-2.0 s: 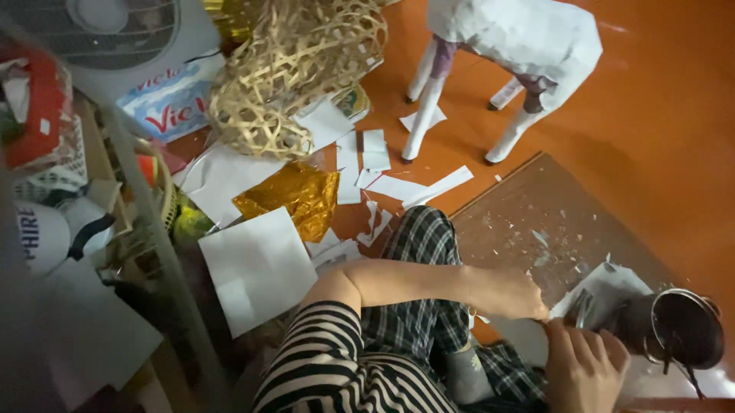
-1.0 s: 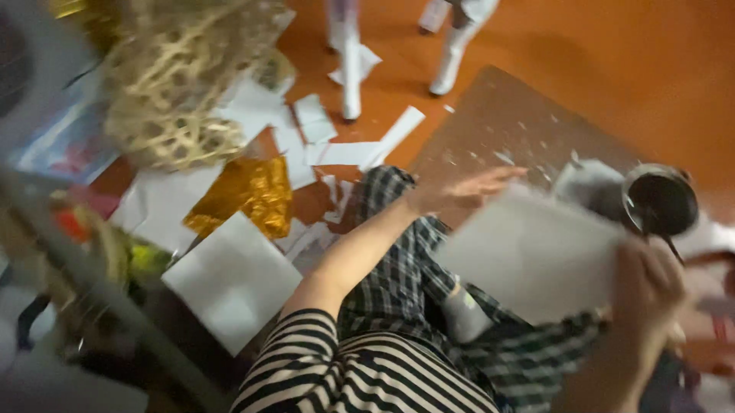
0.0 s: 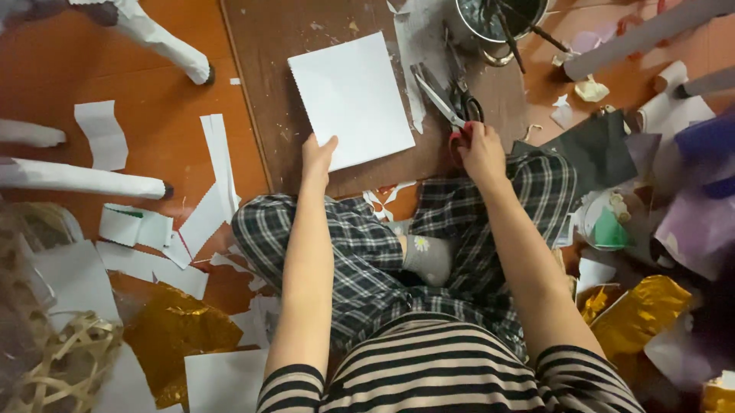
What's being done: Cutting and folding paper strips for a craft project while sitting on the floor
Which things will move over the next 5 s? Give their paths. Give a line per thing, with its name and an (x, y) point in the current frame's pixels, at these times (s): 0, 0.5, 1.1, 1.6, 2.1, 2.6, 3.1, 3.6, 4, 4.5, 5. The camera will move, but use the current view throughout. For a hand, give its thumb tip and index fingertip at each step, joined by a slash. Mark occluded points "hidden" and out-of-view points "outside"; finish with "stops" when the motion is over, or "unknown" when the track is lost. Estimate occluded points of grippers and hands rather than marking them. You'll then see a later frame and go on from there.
red-handled scissors: (452, 120) (500, 103) (507, 119) stops
black-handled scissors: (464, 94) (464, 94) (454, 104) (382, 157) (378, 155) (378, 156) (375, 203) (354, 184) (351, 176) stops
left hand: (340, 137)/(329, 131) (338, 146)/(321, 135) (330, 156)/(311, 144) (323, 150)/(312, 138) (318, 159)/(320, 156) (323, 146)/(313, 150) (339, 148)/(326, 155) (346, 161)/(331, 154) stops
right hand: (461, 149)/(472, 130) (501, 117)/(515, 99) (447, 133)/(461, 100) (392, 186)/(393, 156) (391, 186)/(390, 157) (391, 188)/(391, 157) (377, 224)/(376, 200) (356, 201)/(355, 201) (351, 199)/(353, 197) stops

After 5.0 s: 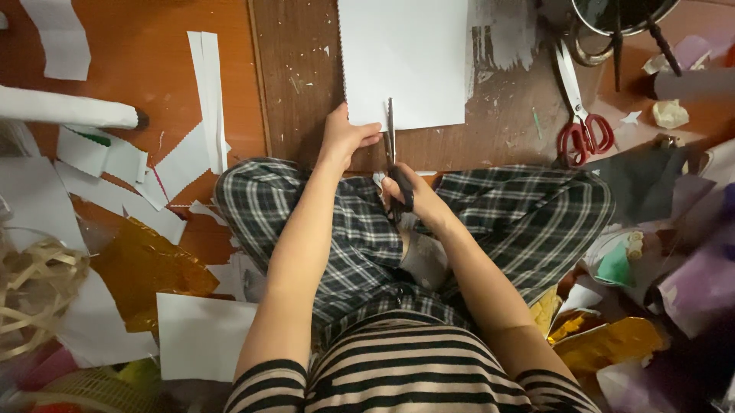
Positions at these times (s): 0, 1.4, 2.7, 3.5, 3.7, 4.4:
white paper sheet: (404, 63) (408, 46) (404, 27) (407, 35) (407, 32) (404, 23)
black-handled scissors: (394, 168) (386, 124) (386, 95) (386, 78) (384, 71) (381, 46)
left hand: (383, 125)/(365, 108) (383, 107)/(360, 83) (385, 96)/(363, 75) (393, 104)/(378, 89) (389, 103)/(376, 88) (386, 100)/(370, 82)
right hand: (377, 181)/(378, 177) (363, 131)/(380, 98) (371, 97)/(381, 70) (376, 87)/(383, 50) (371, 84)/(378, 45) (366, 57)/(374, 18)

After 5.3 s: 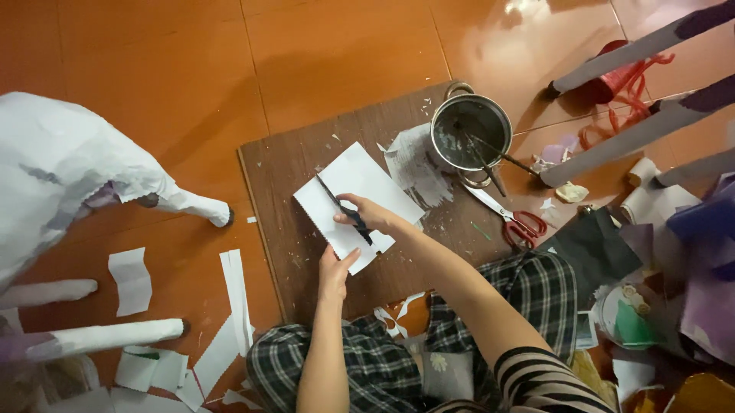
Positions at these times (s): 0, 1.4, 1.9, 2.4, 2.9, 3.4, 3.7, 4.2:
white paper sheet: (358, 197) (361, 207) (355, 215) (355, 215) (355, 215) (355, 215) (363, 218) (345, 240)
red-handled scissors: (511, 218) (511, 218) (511, 218) (492, 211) (498, 216) (503, 218) (499, 211) (535, 225)
black-handled scissors: (347, 212) (530, 198) (533, 201) (547, 212) stops
white paper strip: hidden (315, 239) (299, 218) (290, 188) (289, 195) (295, 179) (294, 178) (293, 192)
left hand: (365, 250)/(346, 236) (324, 267)/(299, 252) (249, 216)/(276, 202) (273, 231)/(265, 229) (307, 224)/(283, 213) (295, 205)/(285, 203) (314, 195)/(294, 194) (313, 205)/(300, 198)
right hand: (331, 216)/(336, 198) (542, 219)/(542, 215) (551, 223)/(551, 217) (497, 229)/(501, 201) (506, 232)/(502, 207) (509, 234)/(508, 217) (509, 228)/(507, 209) (553, 239)/(548, 220)

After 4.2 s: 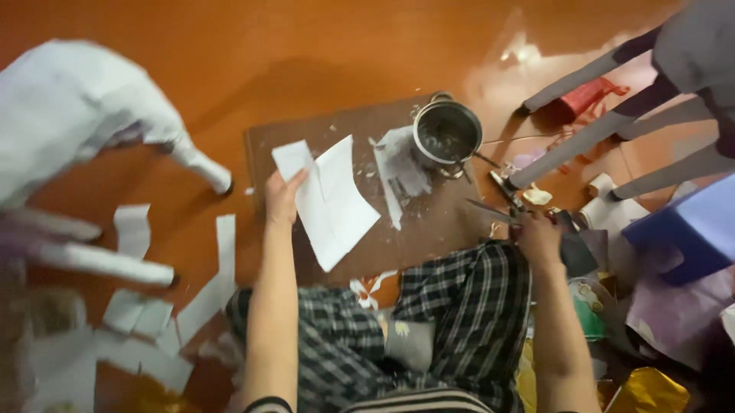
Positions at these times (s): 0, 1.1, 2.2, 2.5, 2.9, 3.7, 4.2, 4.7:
white paper sheet: (334, 206) (335, 326) (339, 331) (351, 324) (354, 284) outside outside outside
red-handled scissors: (505, 216) (433, 328) (429, 237) stops
white paper strip: (293, 161) (385, 237) (344, 261) (335, 266) stops
left hand: (309, 166)/(299, 160) (375, 313)/(373, 303) (345, 316)/(344, 303) (330, 309)/(327, 295) (305, 247)/(301, 232) unknown
right hand: (520, 227)/(517, 211) (419, 359)/(418, 317) (423, 247)/(431, 235) (420, 244)/(409, 235) (415, 311)/(396, 309) outside outside outside

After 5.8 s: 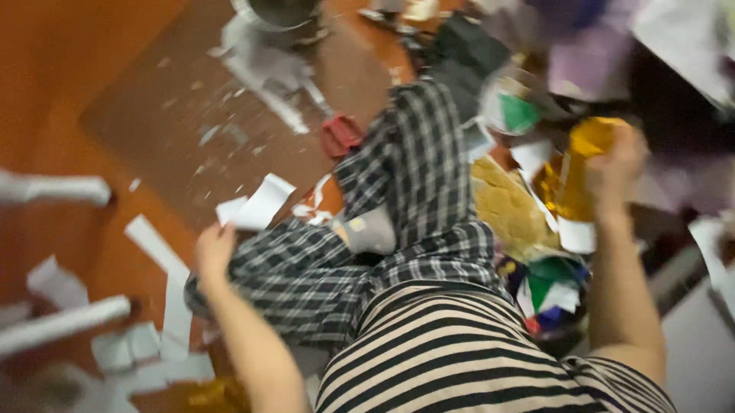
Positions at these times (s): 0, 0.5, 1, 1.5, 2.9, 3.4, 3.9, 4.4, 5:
red-handled scissors: (332, 124) (332, 124) (328, 116) (293, 180) (278, 219) (284, 216) (285, 212) (287, 218) (292, 210)
white paper strip: (257, 204) (267, 201) (262, 213) (252, 179) (216, 187) (212, 186) (227, 182) (206, 177) (216, 182)
left hand: (230, 223)/(231, 234) (258, 208)/(242, 200) (251, 223)/(249, 218) (245, 179)/(240, 174) (234, 191)/(211, 178) (233, 191)/(205, 177) (241, 185)/(216, 171) (225, 179)/(206, 171) (241, 188)/(216, 176)
right hand: (600, 155)/(606, 126) (327, 188)/(326, 181) (336, 143)/(331, 115) (281, 197)/(276, 173) (269, 230)/(274, 225) (276, 227)/(277, 221) (276, 220)/(274, 215) (278, 229)/(279, 223) (285, 220)/(281, 214)

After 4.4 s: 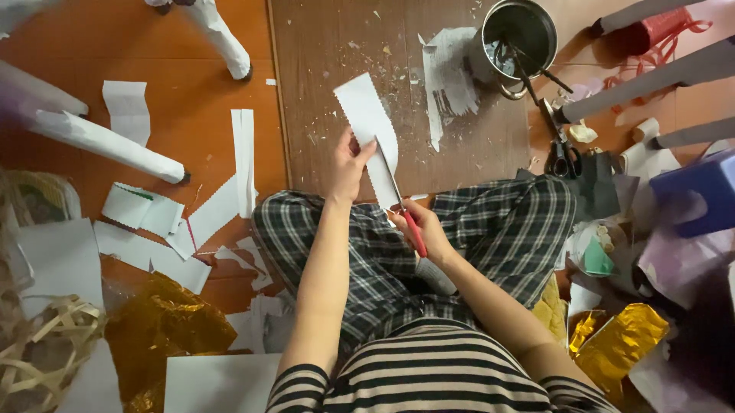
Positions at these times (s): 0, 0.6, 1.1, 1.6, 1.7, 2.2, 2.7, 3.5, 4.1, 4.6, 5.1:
red-handled scissors: (404, 212) (407, 208) (407, 218) (406, 211) (406, 211) (405, 209) (405, 206) (403, 212) (417, 206) (466, 190) (516, 183)
white paper strip: (371, 132) (382, 144) (373, 142) (384, 160) (385, 160) (387, 169) (389, 167) (392, 165) (380, 163) (428, 209) (448, 217)
left hand: (379, 144)/(368, 126) (392, 162)/(380, 138) (373, 138)/(363, 129) (386, 152)/(376, 138) (387, 155)/(375, 138) (382, 151)/(374, 125) (390, 154)/(376, 119) (400, 145)/(417, 152) (390, 154)/(403, 167) (438, 227)/(437, 180) (433, 254)/(433, 237)
right hand: (390, 216)/(390, 211) (395, 211)/(392, 204) (391, 224)/(390, 215) (391, 213)/(393, 207) (391, 214)/(394, 209) (389, 215)/(394, 211) (391, 210)/(393, 206) (390, 213)/(385, 210) (401, 206)/(401, 204) (425, 211)/(447, 171) (473, 197)/(505, 165)

